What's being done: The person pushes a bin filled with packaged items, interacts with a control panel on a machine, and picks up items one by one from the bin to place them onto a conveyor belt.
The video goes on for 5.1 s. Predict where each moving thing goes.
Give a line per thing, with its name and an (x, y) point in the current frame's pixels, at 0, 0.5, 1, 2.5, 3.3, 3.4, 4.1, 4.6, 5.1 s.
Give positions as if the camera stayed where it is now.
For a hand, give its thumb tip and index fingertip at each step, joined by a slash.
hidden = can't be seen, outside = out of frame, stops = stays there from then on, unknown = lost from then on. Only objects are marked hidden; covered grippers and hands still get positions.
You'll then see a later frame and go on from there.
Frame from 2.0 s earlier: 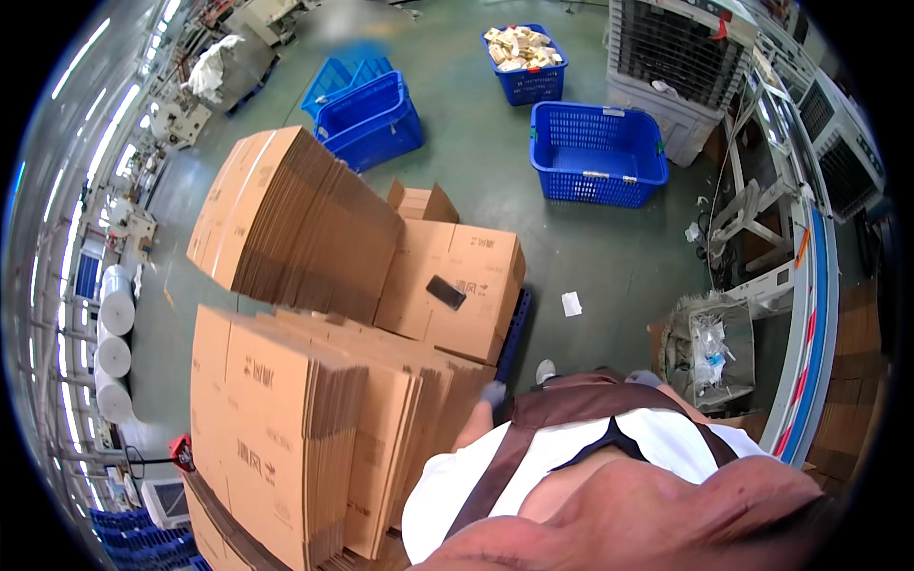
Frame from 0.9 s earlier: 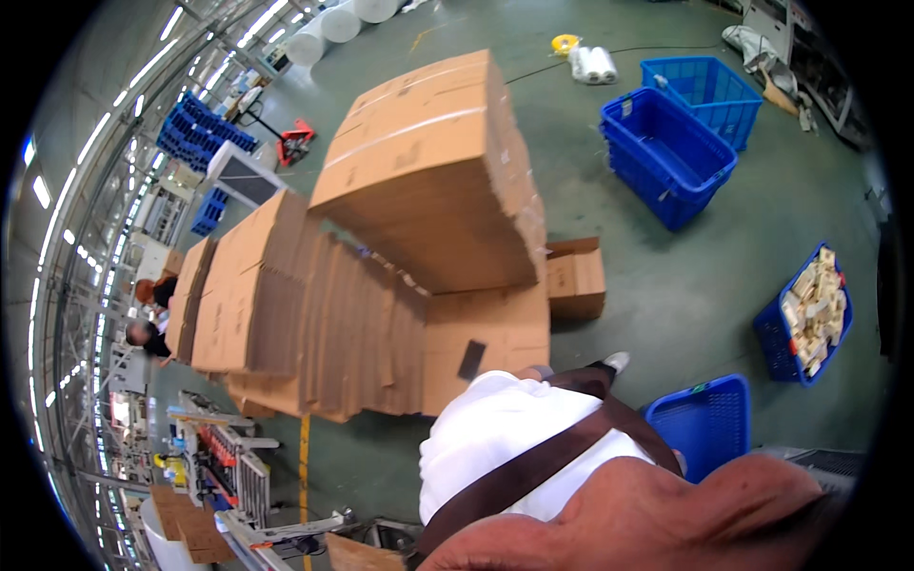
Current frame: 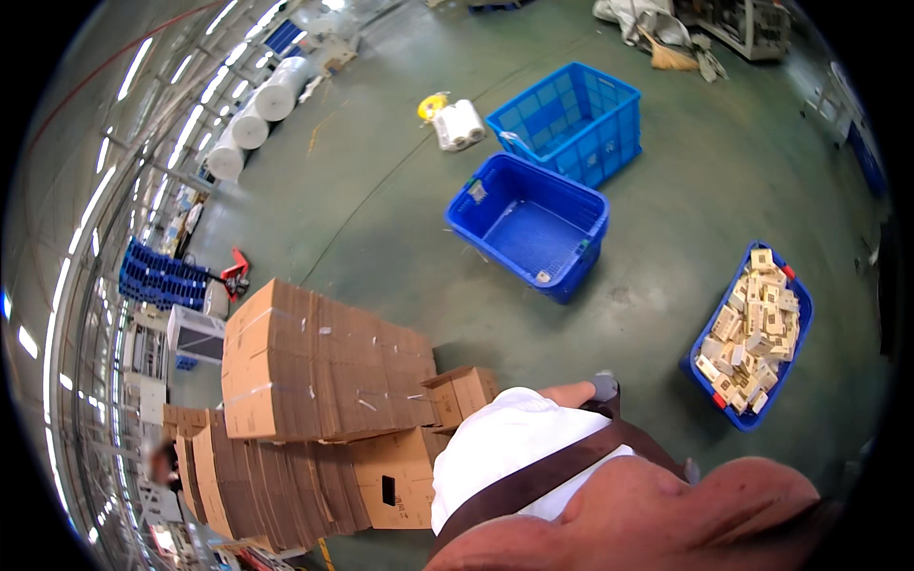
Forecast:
blue basket full of tissue packs: (750, 337) (750, 337) (529, 254) (544, 164) (669, 148) (669, 148) (700, 122) (686, 122) (637, 69)
left hand: (612, 393)/(610, 395) (508, 295)/(508, 295) (524, 390)/(511, 387) (498, 288)/(495, 291) (591, 203)/(585, 200) (597, 244)/(592, 244) (677, 157)/(661, 101) (704, 94)/outside (530, 56)/(466, 18)
right hand: (693, 448)/(686, 454) (653, 301)/(652, 308) (654, 336)/(664, 322) (675, 228)/(682, 237) (713, 254)/(712, 264) (708, 251)/(713, 259) (806, 244)/(790, 235) (821, 248)/(798, 223) (787, 79)/(788, 74)

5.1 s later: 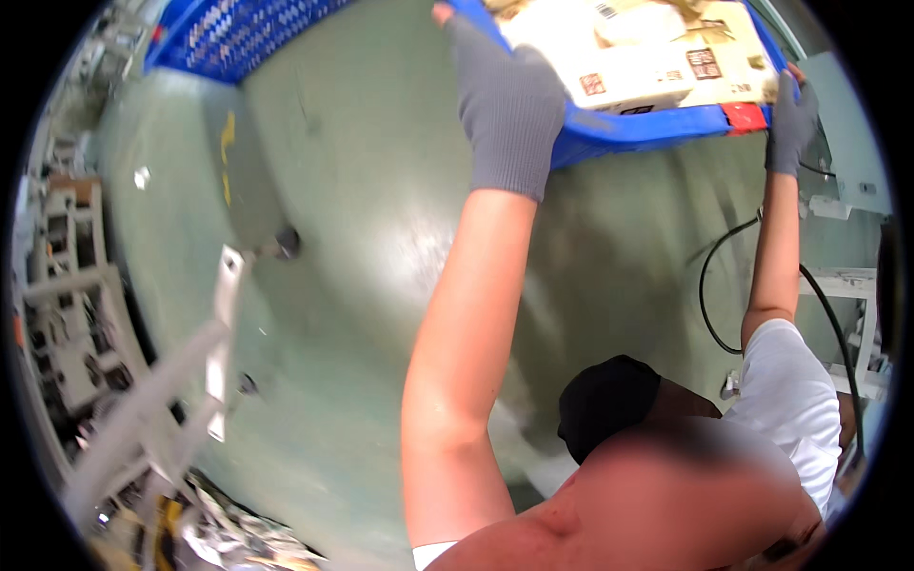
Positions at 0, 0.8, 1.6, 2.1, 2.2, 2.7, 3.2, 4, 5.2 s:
blue basket full of tissue packs: (636, 69) (521, 108) (451, 215) (455, 251) (468, 240) (552, 263) (573, 276) (550, 114) (332, 11)
left hand: (529, 57)/(465, 18) (540, 212)/(502, 210) (546, 310)/(549, 311) (369, 364)/(361, 371) (371, 344)/(371, 347) (422, 311)/(419, 320) (446, 313)/(444, 320) (475, 244)/(472, 253) (314, 73)/(314, 81)
right hand: (786, 78)/(786, 73) (648, 142)/(650, 158) (589, 185)/(603, 188) (563, 158)/(571, 150) (581, 144)/(585, 145) (698, 221)/(696, 228) (714, 255)/(711, 262) (592, 69)/(596, 71) outside

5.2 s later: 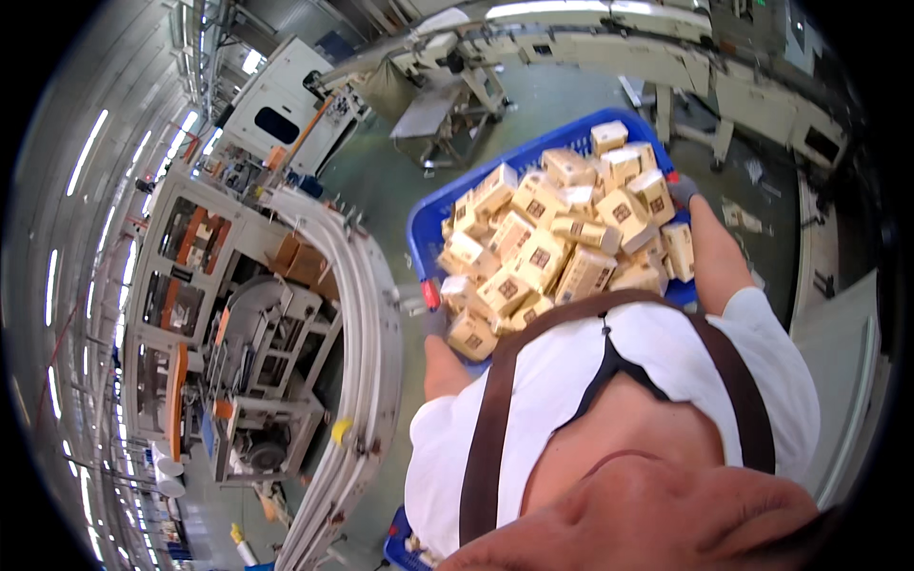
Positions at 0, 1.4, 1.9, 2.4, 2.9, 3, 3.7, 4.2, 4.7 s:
blue basket full of tissue packs: (554, 238) (410, 98) (399, 89) (395, 78) (388, 69) (393, 68) (407, 63) stops
left hand: (456, 299)/(452, 302) (368, 130)/(366, 140) (352, 112)/(351, 118) (363, 87)/(361, 92) (355, 71)/(353, 73) (351, 68)/(350, 70) (454, 25)/(457, 26) outside outside
right hand: (672, 187)/(676, 191) (440, 55)/(446, 56) (433, 59)/(439, 62) (427, 66)/(435, 64) (412, 61)/(417, 62) (414, 60)/(421, 60) (478, 56)/(483, 63) outside/(567, 1) outside

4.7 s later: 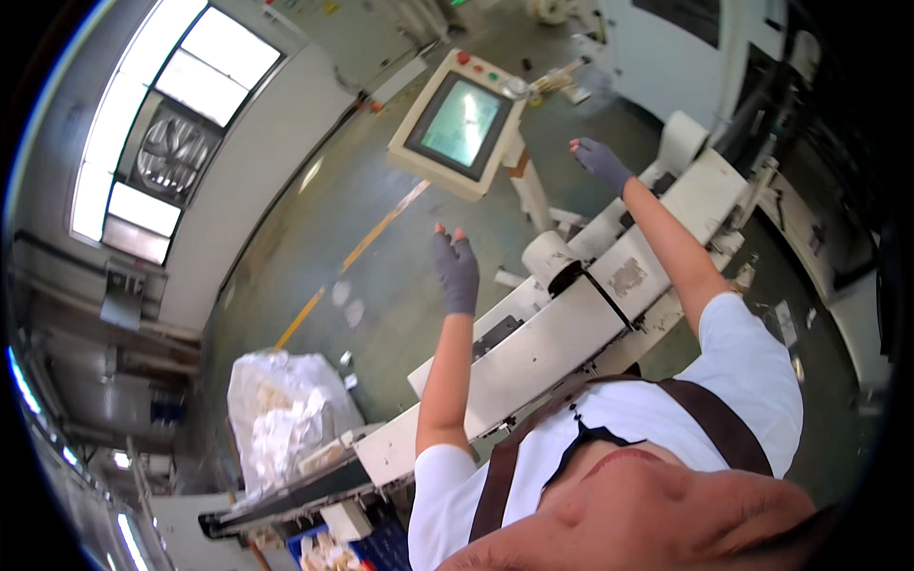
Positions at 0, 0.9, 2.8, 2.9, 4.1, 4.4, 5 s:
touchscreen control panel: (460, 123) (445, 135) (398, 228) (398, 228) hidden hidden hidden
left hand: (455, 235)/(438, 228) (420, 185)/(405, 186) (442, 391)/(456, 390) (450, 416)/(461, 415) outside outside outside
right hand: (569, 147)/(564, 146) (512, 165)/(507, 154) (504, 372)/(489, 363) (489, 387)/(475, 379) outside outside outside

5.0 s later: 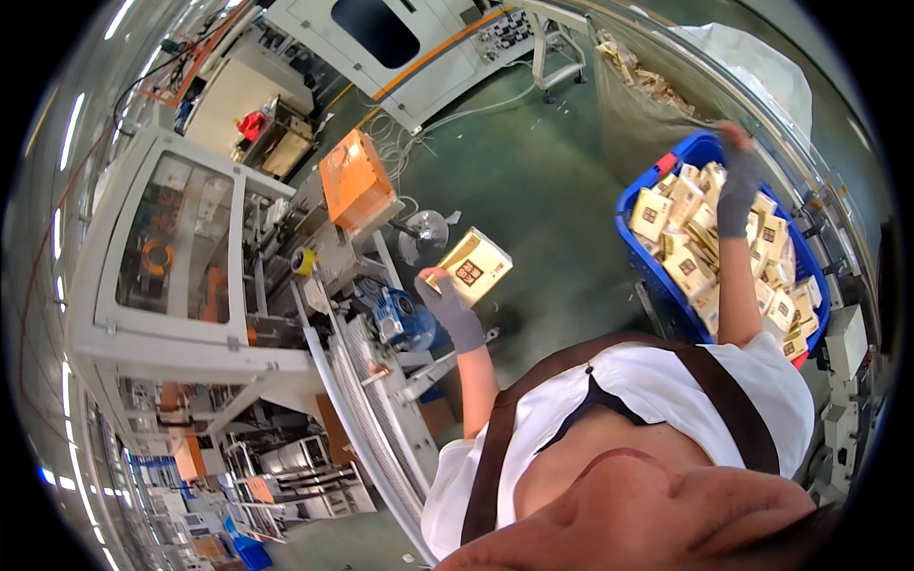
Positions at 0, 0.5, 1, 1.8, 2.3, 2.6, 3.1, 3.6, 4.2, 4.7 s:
tissue pack: (473, 267) (516, 94) (589, 36) (631, 35) (664, 30) (684, 39) (689, 29) (687, 37) (658, 14) (658, 14)
left hand: (455, 265)/(450, 264) (510, 93)/(508, 96) (590, 51)/(575, 43) (632, 21)/(640, 39) (666, 36)/(668, 41) (637, 62)/(638, 64) (681, 27)/(690, 41) (684, 39)/(681, 42) (640, 2)/(644, 7) (603, 24)/(608, 29)
right hand: (694, 152)/(677, 142) (533, 102)/(525, 83) (597, 52)/(606, 53) (636, 45)/(645, 46) (661, 34)/(675, 38) (685, 42)/(692, 52) (688, 30)/(698, 43) (697, 118)/(701, 127) (715, 132)/(729, 139) (688, 74)/(701, 79)

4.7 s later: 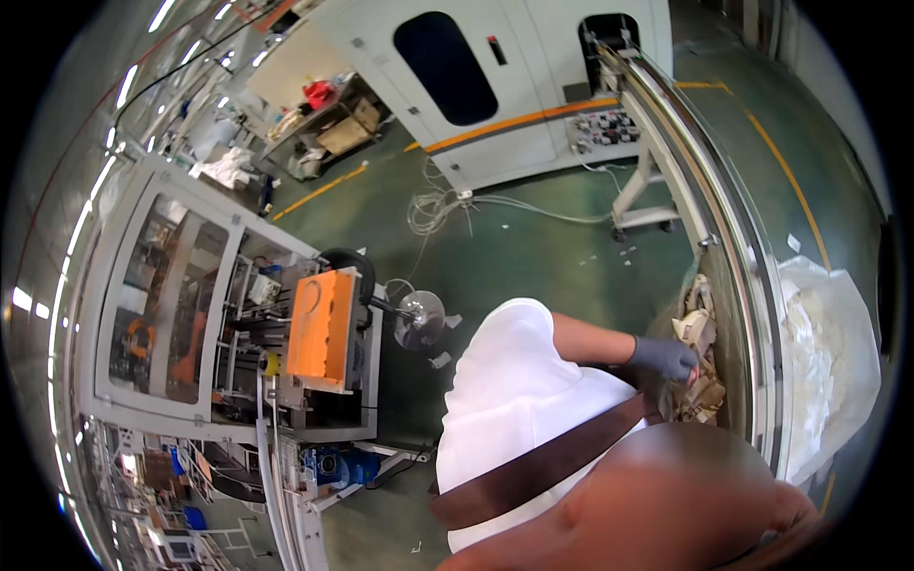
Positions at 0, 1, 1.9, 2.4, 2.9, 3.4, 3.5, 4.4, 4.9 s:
tissue pack: hidden (395, 268) (509, 278) (604, 359) (674, 347) (775, 318) (779, 330) (753, 428) (726, 371)
left hand: (690, 379)/(693, 379) (387, 270)/(405, 263) (490, 258)/(512, 267) (604, 341)/(623, 331) (686, 339)/(690, 325) (758, 279)/(769, 317) (755, 298)/(774, 329) (765, 416)/(767, 420) (742, 357)/(734, 372)
right hand: (708, 494)/(721, 493) (391, 289)/(387, 267) (483, 314)/(529, 285) (620, 388)/(658, 364) (700, 358)/(711, 349) (777, 338)/(776, 332) (776, 335)/(776, 329) (736, 487)/(736, 481) (739, 508)/(743, 501)

